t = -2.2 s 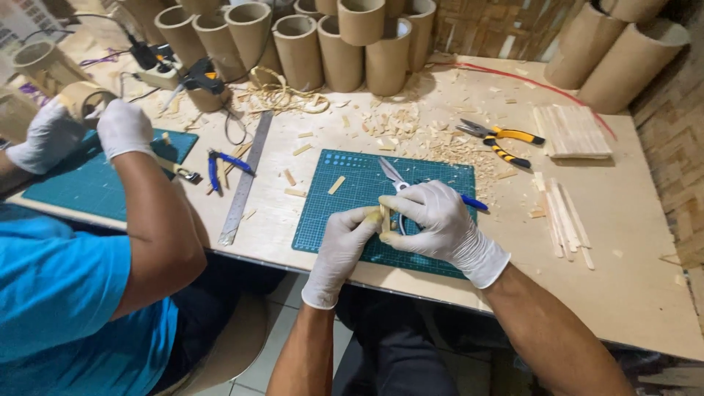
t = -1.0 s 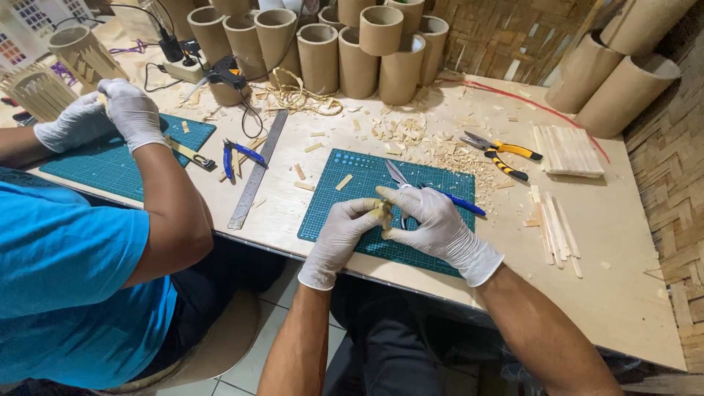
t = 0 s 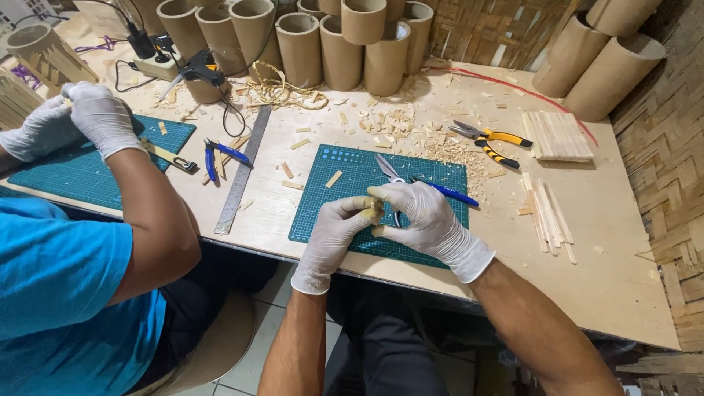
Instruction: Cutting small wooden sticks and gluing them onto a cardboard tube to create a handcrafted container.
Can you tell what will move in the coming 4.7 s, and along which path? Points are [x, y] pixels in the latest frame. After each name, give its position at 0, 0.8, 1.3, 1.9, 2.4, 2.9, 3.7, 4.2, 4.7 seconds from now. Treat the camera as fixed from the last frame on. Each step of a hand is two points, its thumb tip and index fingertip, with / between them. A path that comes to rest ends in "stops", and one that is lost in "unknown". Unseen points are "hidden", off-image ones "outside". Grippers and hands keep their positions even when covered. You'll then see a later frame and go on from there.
long wooden craft stick: hidden hidden hidden hidden hidden hidden hidden [550, 201] [497, 152]
short wooden stick piece: [376, 210] [383, 211] [303, 180] [340, 180] [350, 186] stops
short wooden stick piece: [380, 210] [413, 206] [394, 188] stops
left hand: [380, 216]/[379, 205] [380, 212]/[382, 205] [310, 178]/[306, 176] [350, 186]/[342, 179] [361, 195]/[354, 184] [364, 192]/[355, 182] [358, 192]/[350, 182] stops
right hand: [365, 227]/[369, 192] [377, 220]/[383, 197] [381, 206]/[378, 172] [472, 183]/[473, 174] [556, 218]/[561, 218] [558, 218]/[568, 208] [540, 213]/[550, 211] [545, 205]/[554, 200] [488, 154]/[496, 143]

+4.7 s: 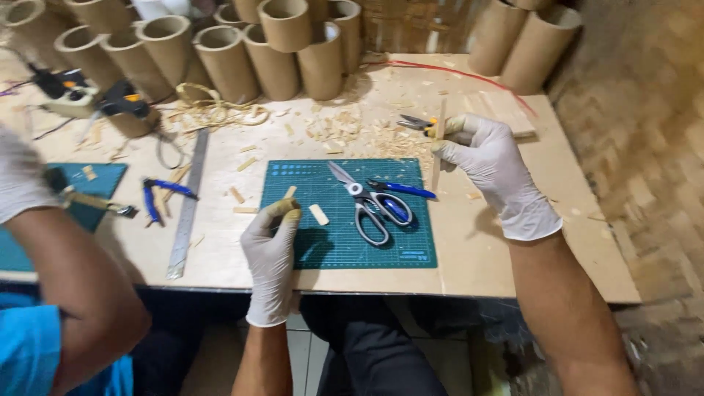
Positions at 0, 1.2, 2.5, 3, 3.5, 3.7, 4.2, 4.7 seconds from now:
long wooden craft stick: [439, 143] [354, 184] [336, 196] [356, 199] [345, 192] [324, 183] stops
short wooden stick piece: [294, 204] [349, 205] [335, 209] [352, 217] [347, 218] [336, 209] stops
left hand: [301, 211]/[295, 202] [354, 215]/[347, 201] [337, 209]/[334, 205] [356, 223]/[355, 217] [359, 217]/[359, 213] [339, 204]/[344, 199] stops
right hand: [431, 146]/[437, 134] [348, 191]/[350, 179] [341, 200]/[334, 188] [351, 214]/[340, 187] [345, 206]/[335, 170] [336, 211]/[340, 153] [335, 223]/[331, 197] [332, 221]/[330, 196]

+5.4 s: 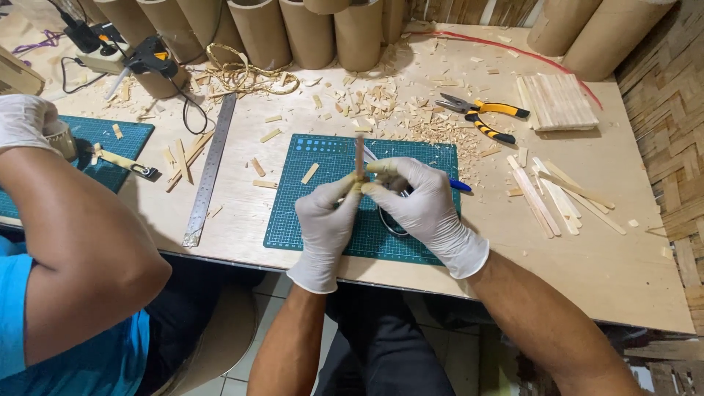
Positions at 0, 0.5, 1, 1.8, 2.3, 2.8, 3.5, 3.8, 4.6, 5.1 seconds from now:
black and white scissors: [387, 192] [387, 192] [387, 192] [387, 192] [387, 192] [370, 198] [427, 221] [410, 250] [364, 244] [351, 248]
long wooden craft stick: [360, 167] [371, 174] [364, 166] [385, 170] [354, 179] [329, 177] [333, 184] [334, 186] [353, 193] [356, 193]
short wooden stick piece: [359, 185] [361, 184] [363, 183] [371, 194] [343, 198] [327, 201] [324, 201] [325, 204] [339, 217] [343, 215]
left hand: [363, 188]/[357, 170] [371, 186]/[370, 172] [370, 183]/[367, 172] [378, 197]/[371, 176] [349, 195]/[350, 186] [330, 195]/[333, 184] [327, 199]/[332, 194] [333, 203]/[335, 203] [340, 223]/[350, 212] [340, 223]/[350, 215]
right hand: [365, 187]/[366, 165] [364, 185]/[373, 173] [366, 183]/[370, 162] [371, 186]/[370, 176] [380, 188]/[385, 169] [392, 217]/[417, 200] [466, 232]/[448, 222] [446, 277]/[452, 252] [411, 260]/[422, 248] [391, 270]/[390, 197]

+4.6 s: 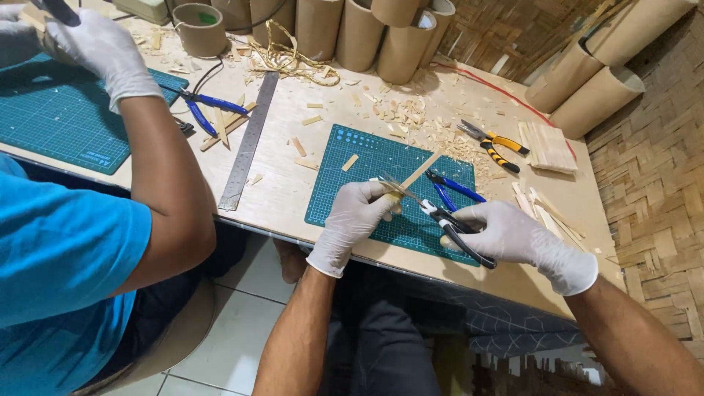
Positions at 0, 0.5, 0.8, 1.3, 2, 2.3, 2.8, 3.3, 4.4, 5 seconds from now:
black and white scissors: [438, 216] [432, 216] [431, 216] [430, 216] [427, 215] [430, 207] [416, 200] [416, 199] [412, 205] [412, 205]
long wooden craft stick: [414, 177] [413, 179] [411, 179] [414, 181] [413, 181] [401, 143] [383, 82] [383, 82] [372, 83] [436, 117]
short wooden stick piece: [395, 197] [396, 196] [394, 198] [395, 201] [395, 202] [400, 200] [364, 161] [364, 155] [370, 163] [370, 160]
left hand: [396, 202]/[404, 194] [393, 203]/[402, 198] [392, 204]/[400, 199] [391, 207]/[399, 202] [394, 208]/[401, 201] [397, 207]/[405, 202] [368, 164]/[368, 155] [371, 163]/[368, 154] [377, 170]/[368, 162] [369, 169]/[365, 151]
right hand: [447, 245]/[451, 238] [433, 250]/[430, 191] [430, 244]/[426, 204] [424, 242]/[421, 218] [425, 236]/[426, 228] [426, 231]/[425, 214] [432, 226]/[426, 189] [436, 221]/[427, 189] [380, 94]/[385, 89] [442, 134]/[440, 128]

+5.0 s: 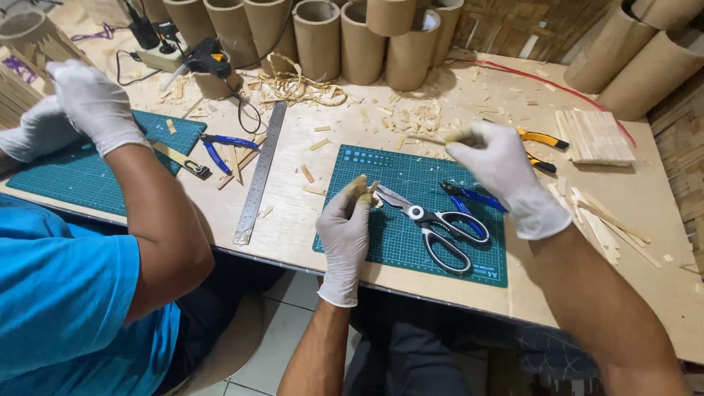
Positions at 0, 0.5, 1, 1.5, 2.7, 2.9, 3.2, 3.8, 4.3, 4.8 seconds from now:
long wooden craft stick: [430, 139] [450, 190] [440, 215] [434, 214] [440, 223] [444, 221] [445, 219] [428, 214] stops
short wooden stick piece: [368, 188] [387, 198] [408, 210] [411, 215] [415, 225] [418, 224] [422, 224] [413, 225] stops
left hand: [368, 198]/[363, 179] [395, 205]/[390, 195] [408, 217]/[409, 208] [414, 226]/[412, 212] [426, 232]/[421, 221] [427, 233]/[423, 220] [431, 227]/[427, 214] [424, 219]/[419, 206] [420, 223]/[416, 205] [423, 221]/[416, 211]
right hand: [449, 149]/[446, 142] [449, 188]/[442, 178] [432, 201]/[430, 194] [426, 204]/[422, 200] [423, 217]/[424, 206] [426, 214]/[427, 189] [427, 211]/[426, 203] [413, 248]/[416, 207] [413, 246]/[414, 211] [413, 244]/[412, 211]

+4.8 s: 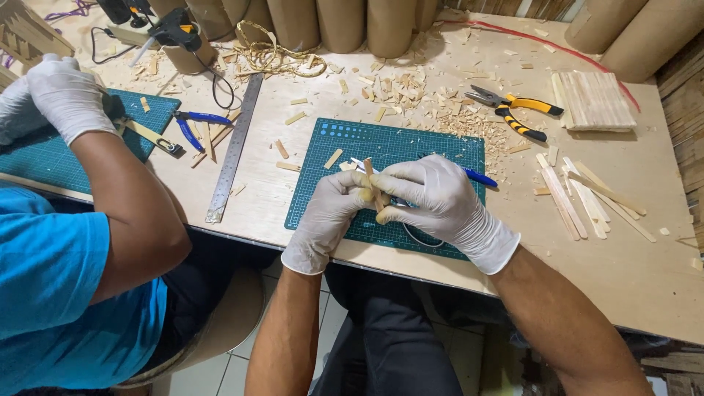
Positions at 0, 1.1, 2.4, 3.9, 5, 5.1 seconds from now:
black and white scissors: [399, 200] [399, 200] [399, 200] [472, 215] [423, 206] [422, 206]
short wooden stick piece: [377, 198] [382, 190] [373, 186] [360, 198] [360, 208] [359, 207]
left hand: [386, 191]/[383, 182] [389, 196]/[386, 183] [381, 189]/[382, 183] [361, 201]/[370, 185] [361, 216]/[372, 199] [360, 215]/[371, 200]
right hand: [374, 215]/[372, 181] [382, 188]/[383, 174] [388, 176]/[388, 164] [485, 251]/[470, 228] [433, 238]/[456, 229] [430, 237]/[456, 231]

